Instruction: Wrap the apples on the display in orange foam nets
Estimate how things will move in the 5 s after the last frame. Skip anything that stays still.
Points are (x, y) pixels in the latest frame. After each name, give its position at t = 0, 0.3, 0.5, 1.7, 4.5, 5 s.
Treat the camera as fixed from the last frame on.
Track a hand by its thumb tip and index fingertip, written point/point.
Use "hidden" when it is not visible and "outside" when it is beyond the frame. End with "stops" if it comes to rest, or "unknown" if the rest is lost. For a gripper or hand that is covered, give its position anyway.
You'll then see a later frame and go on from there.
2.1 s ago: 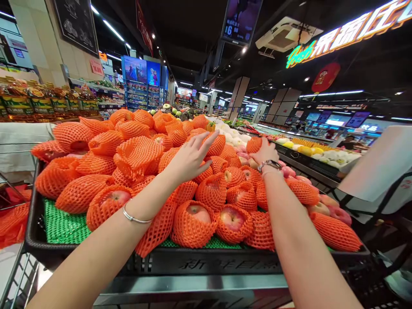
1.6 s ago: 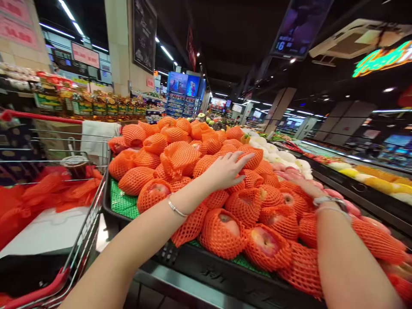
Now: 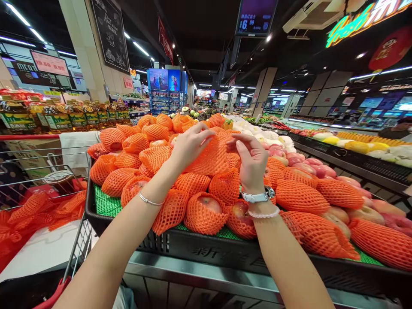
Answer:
orange foam net: (210, 154) (213, 150) (216, 149) (231, 142) (214, 146) (204, 135)
red apple: (387, 208) (387, 208) (387, 208) hidden outside (230, 120)
left hand: (211, 137)/(214, 136) (212, 133)/(216, 130) (215, 133)/(211, 123) (220, 151)/(220, 139) (219, 152)/(211, 152) (225, 148)/(222, 121)
right hand: (236, 141)/(232, 138) (215, 149)/(226, 145) (221, 146)/(224, 144) unknown

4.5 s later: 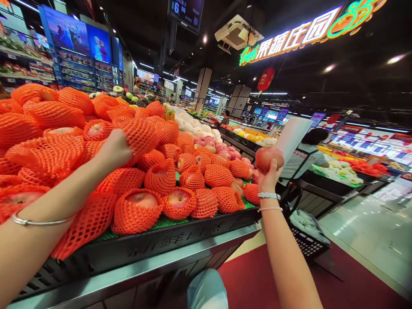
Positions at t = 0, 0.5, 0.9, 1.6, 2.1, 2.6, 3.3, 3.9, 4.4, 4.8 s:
orange foam net: (138, 139) (128, 127) (141, 140) (150, 140) (154, 140) (149, 134) (143, 131) (157, 143) (139, 126) (148, 131)
red apple: (268, 159) (155, 111) (158, 134) (150, 143) (149, 140) (146, 135) (141, 133) (155, 144) (137, 128) (145, 133)
left hand: (149, 146)/(141, 146) (154, 141)/(150, 112) (157, 150)/(159, 132) (153, 154)/(139, 151) (148, 153)/(137, 142) (147, 147)/(135, 138) (139, 142)/(128, 133) (154, 140)/(143, 140) (128, 115)/(138, 131) (130, 118)/(142, 130)
right hand: (270, 158)/(276, 154) (161, 116)/(172, 107) (161, 131)/(159, 122) (163, 139)/(163, 141) (167, 138)/(168, 138) (164, 137)/(164, 126) (164, 138)/(165, 137) (182, 134)/(179, 123) (148, 139)/(159, 135) (163, 139)/(165, 133)

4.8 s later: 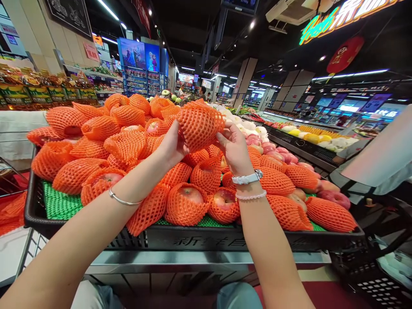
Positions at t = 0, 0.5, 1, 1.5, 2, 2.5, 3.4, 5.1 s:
orange foam net: (200, 125) (209, 137) (206, 149) (208, 151) (211, 152) (217, 153) (210, 135) (215, 121)
red apple: (198, 126) (206, 138) (203, 148) (205, 150) (207, 152) (211, 154) (209, 136) (215, 123)
left hand: (185, 112)/(193, 125) (204, 148)/(196, 141) (204, 155)/(196, 150) (205, 159)/(198, 152) (208, 161)/(200, 153) (207, 166)/(202, 156) unknown
right hand: (213, 133)/(216, 127) (224, 127)/(225, 116) (213, 138)/(211, 142) (223, 132)/(212, 129) (213, 145)/(208, 139) (225, 139)/(222, 134) (236, 120)/(220, 118) (215, 127)/(222, 115)

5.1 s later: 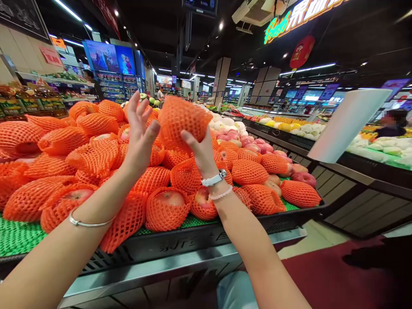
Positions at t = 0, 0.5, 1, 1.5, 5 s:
orange foam net: (183, 124) (176, 124) (191, 139) (184, 134) hidden
red apple: (183, 125) (176, 124) (192, 136) (185, 131) hidden
left hand: (161, 126)/(153, 99) (183, 151)/(173, 115) (200, 169)/(183, 116) (188, 154)/(180, 115) unknown
right hand: (180, 130)/(191, 117) (180, 139)/(189, 112) (214, 120)/(194, 120) (212, 119)/(194, 109) (156, 160)/(163, 163)

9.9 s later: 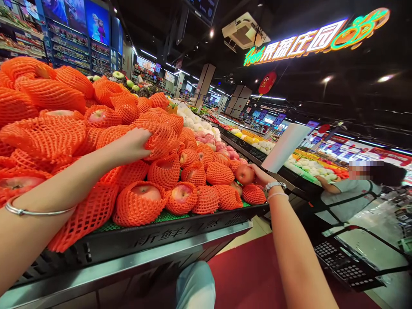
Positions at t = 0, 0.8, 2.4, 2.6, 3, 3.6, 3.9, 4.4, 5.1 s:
orange foam net: (156, 137) (162, 131) (165, 148) (163, 143) (150, 133) (157, 132) (149, 128) (181, 123) (178, 140)
red apple: hidden (193, 116) (176, 146) (173, 142) (153, 135) (157, 133) (150, 131) (181, 125) (178, 140)
left hand: (145, 149)/(146, 146) (154, 148)/(163, 144) (165, 162)/(174, 162) (163, 155)/(167, 152) (162, 146)/(157, 137) (167, 139)/(162, 127) (158, 143)/(154, 129) (135, 114)/(142, 106) (182, 155)/(172, 128)

